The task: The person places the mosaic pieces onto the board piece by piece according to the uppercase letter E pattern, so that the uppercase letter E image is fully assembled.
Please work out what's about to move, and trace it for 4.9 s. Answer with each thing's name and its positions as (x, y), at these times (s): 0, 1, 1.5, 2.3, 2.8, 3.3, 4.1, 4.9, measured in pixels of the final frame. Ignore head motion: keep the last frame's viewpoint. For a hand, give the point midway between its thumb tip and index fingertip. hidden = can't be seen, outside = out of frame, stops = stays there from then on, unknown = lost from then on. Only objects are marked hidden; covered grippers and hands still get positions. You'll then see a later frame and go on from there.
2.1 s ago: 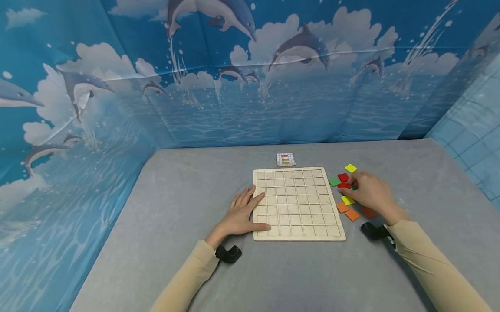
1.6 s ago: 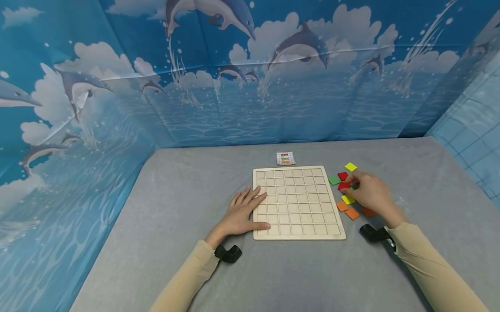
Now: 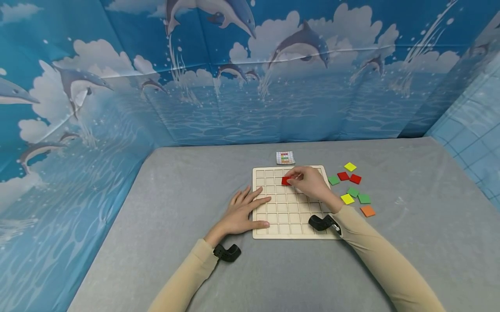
right hand: (295, 179) (290, 178) (291, 178) (301, 181) (335, 174) (347, 177) stops

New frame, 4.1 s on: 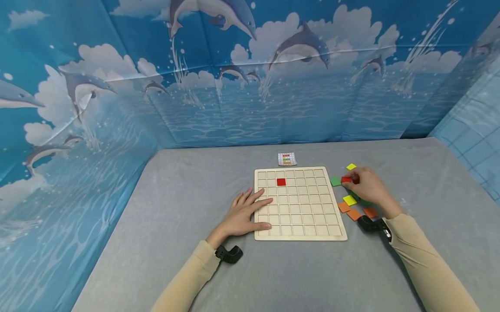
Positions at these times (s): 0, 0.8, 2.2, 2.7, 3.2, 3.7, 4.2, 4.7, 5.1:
red square tile: (346, 179) (345, 179) (291, 181) stops
right hand: (352, 181) (352, 180) (301, 180) (301, 179) (301, 182) (304, 185) (324, 182) (356, 177) (364, 180)

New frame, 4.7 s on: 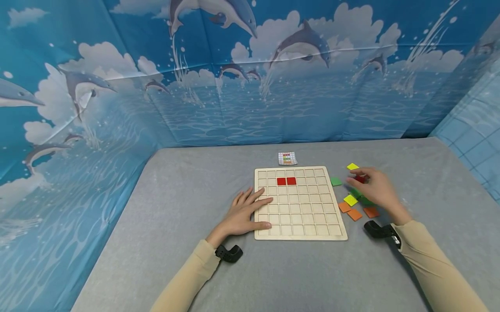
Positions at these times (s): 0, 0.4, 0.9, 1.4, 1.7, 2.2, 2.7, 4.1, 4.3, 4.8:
red square tile: (359, 179) (359, 180) (360, 180) (352, 179) (337, 179) (311, 180) (303, 181) stops
right hand: (356, 177) (364, 180) (368, 182) (361, 180) (345, 181) (321, 179) (313, 177) (312, 181) (311, 182) (331, 174)

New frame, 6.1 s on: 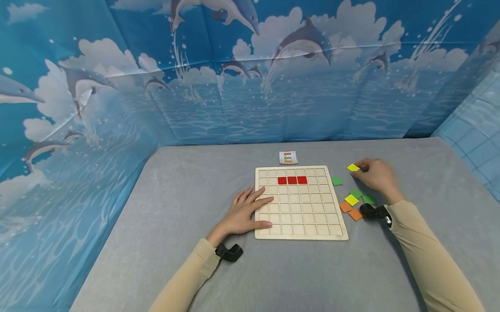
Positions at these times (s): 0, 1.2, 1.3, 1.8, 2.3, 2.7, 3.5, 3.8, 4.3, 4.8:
yellow square tile: (353, 167) (334, 174) (329, 176) (304, 184) (288, 190) (283, 189) stops
right hand: (363, 170) (342, 177) (337, 178) (313, 185) (297, 189) stops

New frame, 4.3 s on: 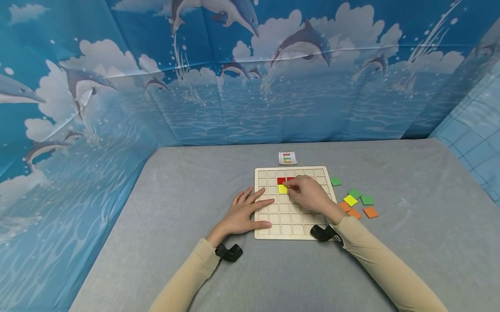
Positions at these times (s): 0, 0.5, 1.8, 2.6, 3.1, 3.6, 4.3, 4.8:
green square tile: (336, 181) (336, 181) (336, 181) (341, 187) (331, 184) (298, 194) (283, 198) (283, 199)
right hand: (293, 188) (293, 191) (339, 182) (347, 190) (336, 186) (306, 195) (292, 198) (292, 196)

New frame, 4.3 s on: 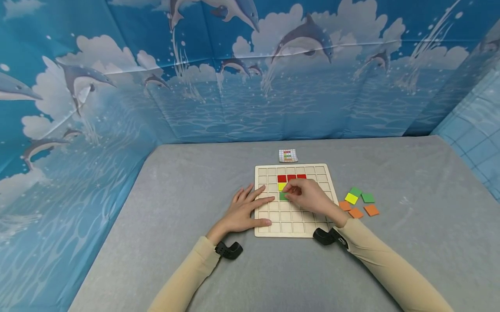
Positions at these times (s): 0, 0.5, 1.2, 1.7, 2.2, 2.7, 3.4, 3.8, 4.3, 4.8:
green square tile: (355, 192) (355, 192) (355, 192) (355, 192) (355, 192) (355, 192) (356, 191) (356, 191) (333, 192) (301, 194)
right hand: (292, 196) (293, 194) (293, 202) (310, 202) (343, 188) (356, 191) (362, 193) (362, 193) (341, 193) (310, 192)

